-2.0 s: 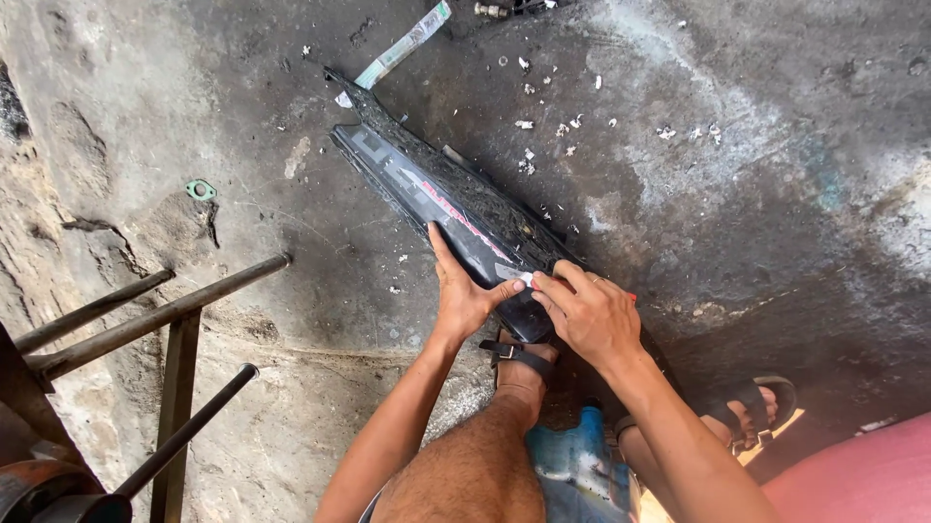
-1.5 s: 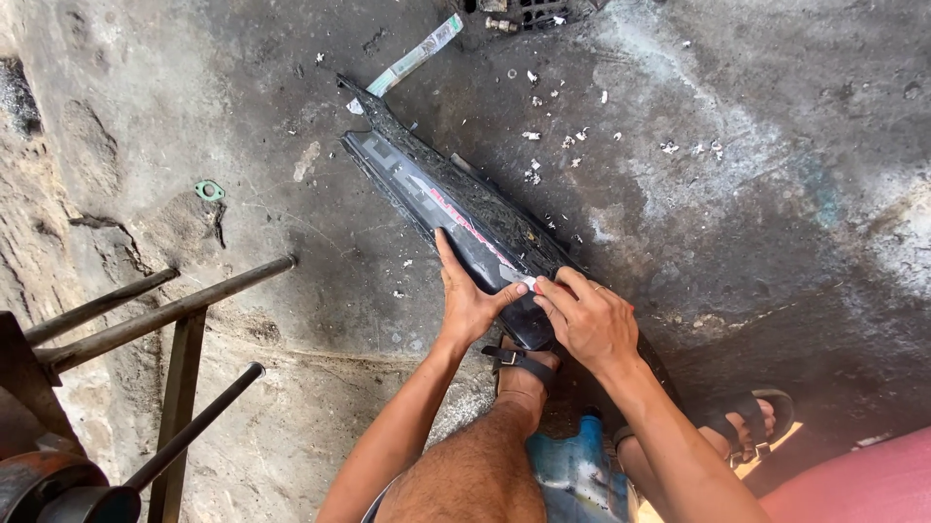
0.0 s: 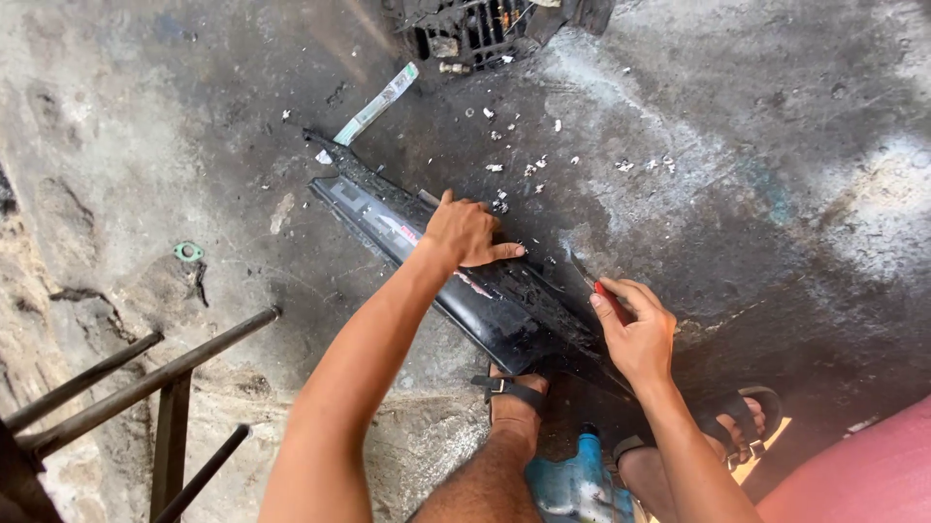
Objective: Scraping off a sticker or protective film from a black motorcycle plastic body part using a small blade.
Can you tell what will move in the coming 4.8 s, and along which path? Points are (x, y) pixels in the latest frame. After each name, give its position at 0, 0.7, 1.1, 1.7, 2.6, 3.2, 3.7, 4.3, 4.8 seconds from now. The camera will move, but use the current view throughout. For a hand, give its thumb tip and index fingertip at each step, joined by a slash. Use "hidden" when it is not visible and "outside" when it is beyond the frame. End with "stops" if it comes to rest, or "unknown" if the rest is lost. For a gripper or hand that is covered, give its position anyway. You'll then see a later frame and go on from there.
black motorcycle body panel: (477, 283) (564, 293) (566, 287) (563, 293) (570, 290) stops
red utility knife: (601, 291) (615, 304) (569, 340) (562, 344) (568, 339) (559, 348) (555, 350) (566, 342) (556, 350)
left hand: (523, 251)/(492, 236) (522, 261)/(502, 294) (533, 353)/(519, 264) (545, 361)/(529, 262) (552, 347)/(528, 263) (542, 355)/(533, 261) (544, 359)/(535, 264) (556, 353)/(528, 264) (546, 362)/(525, 267)
right hand: (594, 296)/(601, 282) (609, 314)/(613, 290) (570, 352)/(569, 337) (563, 353)/(559, 342) (566, 347)/(568, 337) (561, 357)/(559, 342) (557, 359)/(557, 342) (568, 352)/(568, 336) (558, 360)/(557, 344)

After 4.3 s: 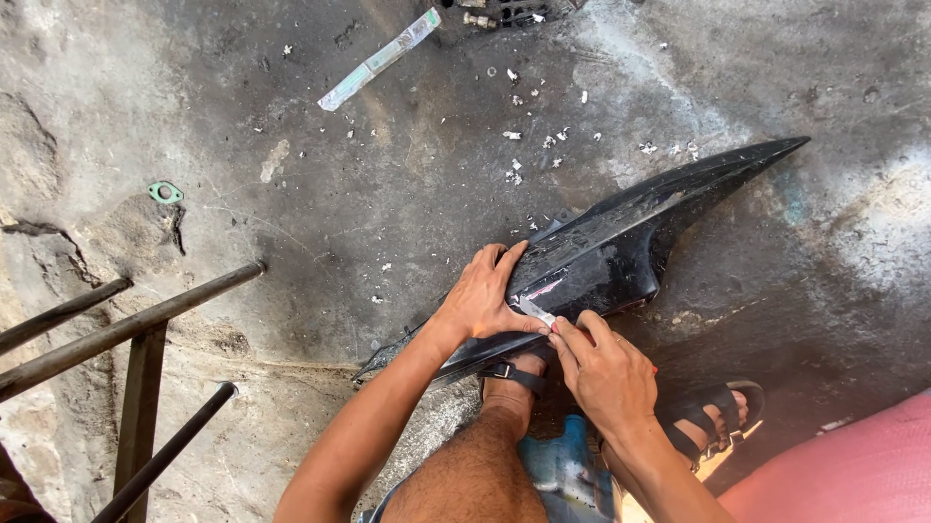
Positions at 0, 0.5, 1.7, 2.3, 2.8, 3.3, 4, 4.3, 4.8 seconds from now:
black motorcycle body panel: (569, 270) (566, 271) (568, 269) (569, 279) (565, 279) (563, 281) (549, 296) (532, 307) (545, 301)
red utility knife: (560, 325) (551, 333) (567, 323) (643, 292) (646, 294) (641, 299) (644, 307) (622, 327) (608, 335)
left hand: (546, 336)/(521, 244) (534, 344)/(519, 246) (552, 330)/(522, 240) (564, 254)/(548, 237) (569, 265)/(558, 225) (593, 258)/(598, 252) (522, 255)/(524, 264) (557, 265)/(539, 265) (566, 349)/(567, 258)
right hand: (561, 335)/(562, 319) (552, 343)/(551, 327) (569, 336)/(573, 317) (626, 309)/(645, 278) (634, 300)/(634, 279) (631, 304)/(628, 286) (649, 304)/(635, 282) (631, 351)/(613, 307) (616, 357)/(607, 329)

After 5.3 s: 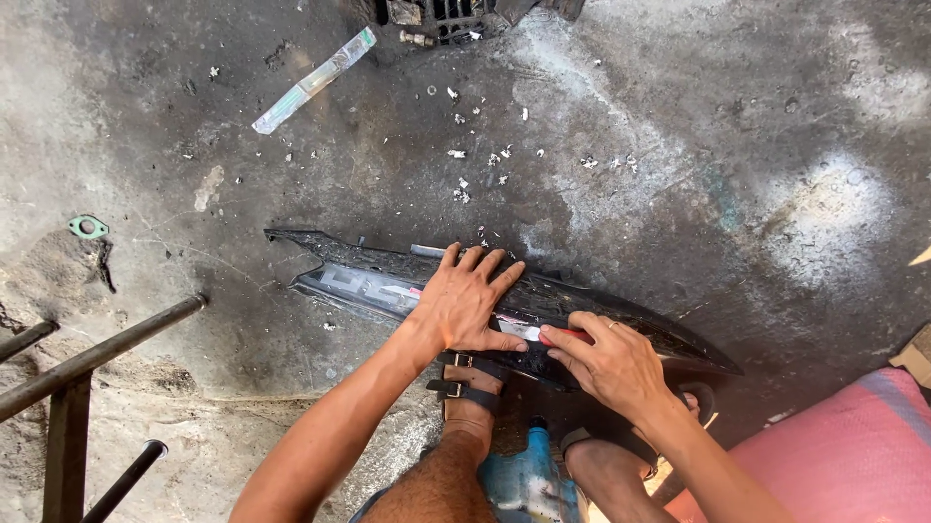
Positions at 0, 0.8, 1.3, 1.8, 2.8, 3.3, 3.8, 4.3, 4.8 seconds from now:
red utility knife: (550, 336) (555, 328) (547, 334) (543, 333) (542, 333) (545, 333) (562, 327) (581, 313) (547, 341)
left hand: (525, 350)/(519, 264) (535, 332)/(515, 265) (524, 342)/(518, 265) (524, 340)/(517, 266) (527, 339)/(517, 269) (531, 335)/(515, 267) (515, 334)/(512, 275) (509, 296)/(502, 295) (497, 283)/(490, 236)
right hand: (555, 350)/(545, 332) (561, 341)/(554, 324) (550, 344)/(543, 328) (550, 342)/(539, 324) (544, 344)/(542, 328) (544, 343)/(545, 328) (560, 341)/(560, 320) (573, 323)/(578, 303) (550, 350)/(545, 333)

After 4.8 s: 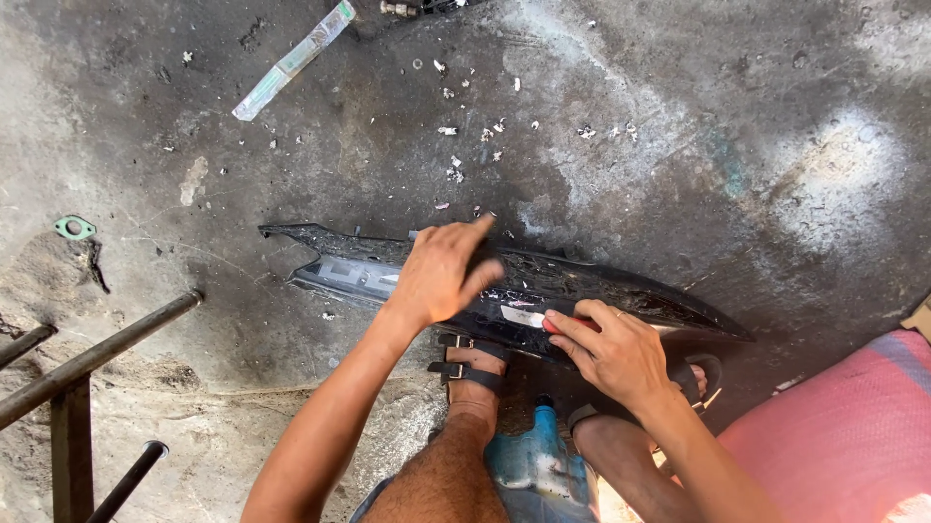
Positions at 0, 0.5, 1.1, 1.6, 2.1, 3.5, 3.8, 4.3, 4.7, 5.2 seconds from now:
red utility knife: (553, 324) (552, 321) (558, 318) (556, 321) (556, 321) (554, 320) (554, 319) (553, 321) (556, 317) (641, 295)
left hand: (498, 267)/(490, 218) (530, 332)/(522, 241) (540, 322)/(520, 246) (539, 326)/(519, 247) (542, 328)/(521, 248) (541, 330)/(527, 246) (541, 329)/(527, 245) (540, 329)/(525, 247) (544, 325)/(523, 246) (536, 276)/(520, 242)
right hand: (556, 334)/(551, 317) (556, 331)/(550, 313) (563, 328)/(558, 311) (561, 329)/(553, 312) (560, 331)/(553, 313) (558, 329)/(550, 312) (557, 328)/(551, 310) (556, 331)/(551, 314) (561, 330)/(557, 311) (635, 304)/(642, 284)

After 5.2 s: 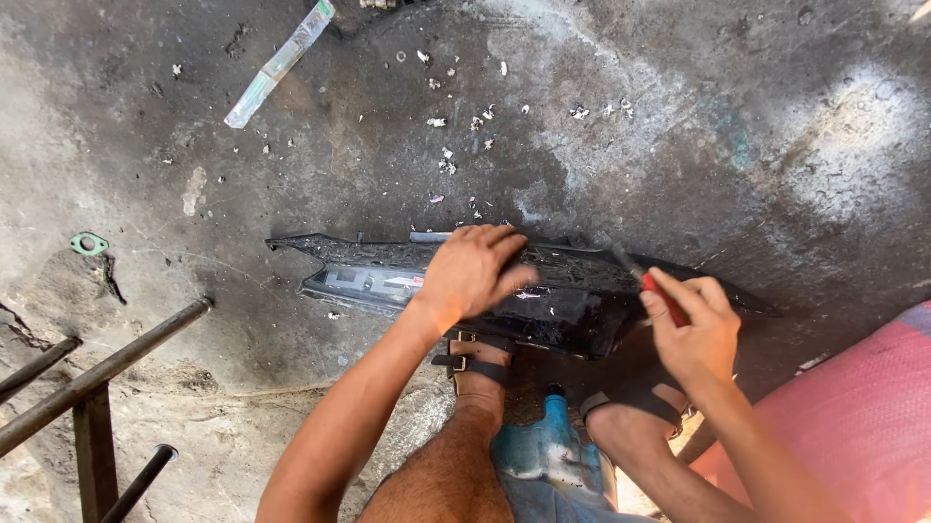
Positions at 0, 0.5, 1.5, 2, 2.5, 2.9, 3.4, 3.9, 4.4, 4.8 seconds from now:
red utility knife: (652, 286) (566, 303) (554, 296) (578, 276) (662, 291) (600, 309) (572, 309) (561, 323) stops
left hand: (537, 271)/(523, 238) (493, 247)/(486, 226) (478, 232)/(479, 213) (515, 283)/(503, 232) (533, 238)/(516, 206) (502, 275)/(491, 230) (551, 324)/(525, 239) (544, 323)/(522, 240) (549, 321)/(527, 243) (549, 324)/(531, 243)
right hand: (646, 295)/(652, 274) (564, 313)/(563, 296) (551, 303)/(550, 289) (577, 287)/(578, 261) (651, 296)/(664, 265) (608, 321)/(601, 298) (578, 320)/(569, 300) (570, 341)/(564, 311) (568, 330)/(563, 308) (570, 327)/(563, 308)

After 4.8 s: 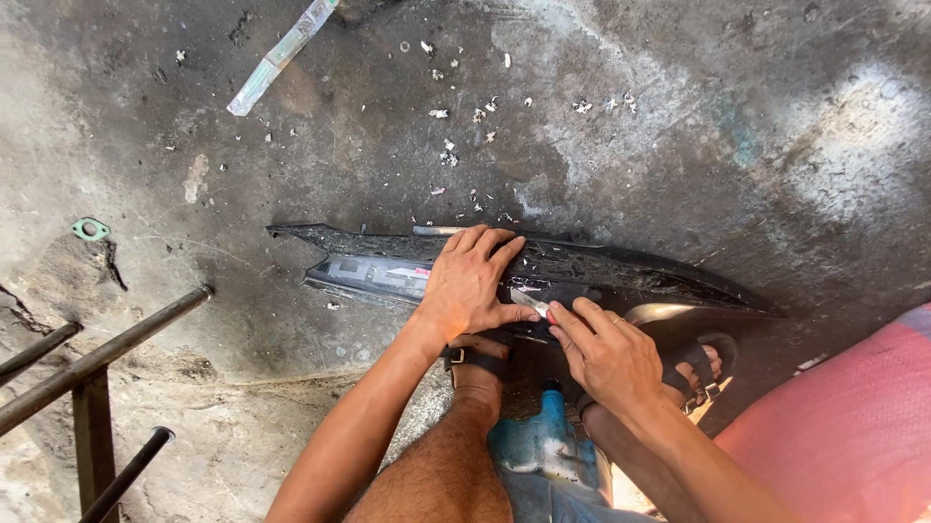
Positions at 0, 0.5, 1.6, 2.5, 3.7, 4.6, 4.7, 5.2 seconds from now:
black motorcycle body panel: (518, 282) (526, 283) (530, 288) (527, 292) (532, 299) stops
red utility knife: (553, 315) (562, 316) (577, 322) (592, 325) stops
left hand: (537, 321)/(520, 241) (548, 319)/(523, 243) (565, 321)/(527, 248) (552, 258)/(541, 218) (567, 327)/(552, 246) stops
right hand: (558, 325)/(551, 305) (567, 328)/(564, 308) (576, 335)/(578, 317) (589, 348)/(597, 319) (593, 332)/(589, 310) stops

